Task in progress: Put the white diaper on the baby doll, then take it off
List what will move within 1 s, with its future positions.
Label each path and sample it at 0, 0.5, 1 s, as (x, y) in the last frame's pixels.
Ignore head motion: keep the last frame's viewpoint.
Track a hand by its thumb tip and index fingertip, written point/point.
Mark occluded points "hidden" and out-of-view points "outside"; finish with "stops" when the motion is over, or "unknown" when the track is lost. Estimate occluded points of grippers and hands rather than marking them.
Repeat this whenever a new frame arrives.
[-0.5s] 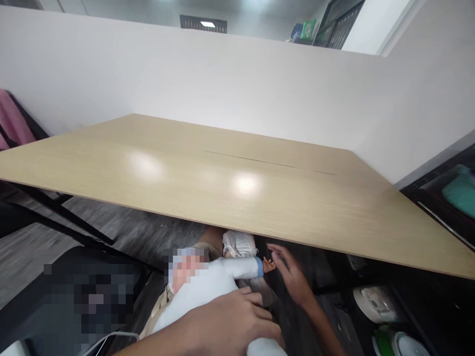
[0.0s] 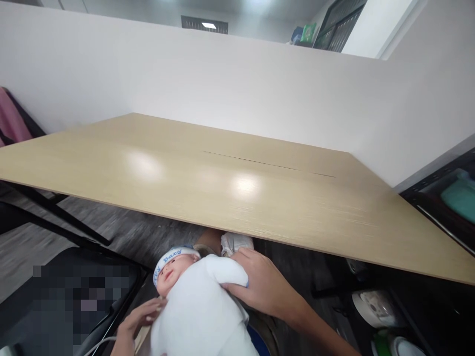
baby doll in white outfit: (199, 311) (215, 305) (250, 213)
right hand: (225, 284)/(234, 276) (284, 292)/(278, 274) (287, 204)/(291, 209)

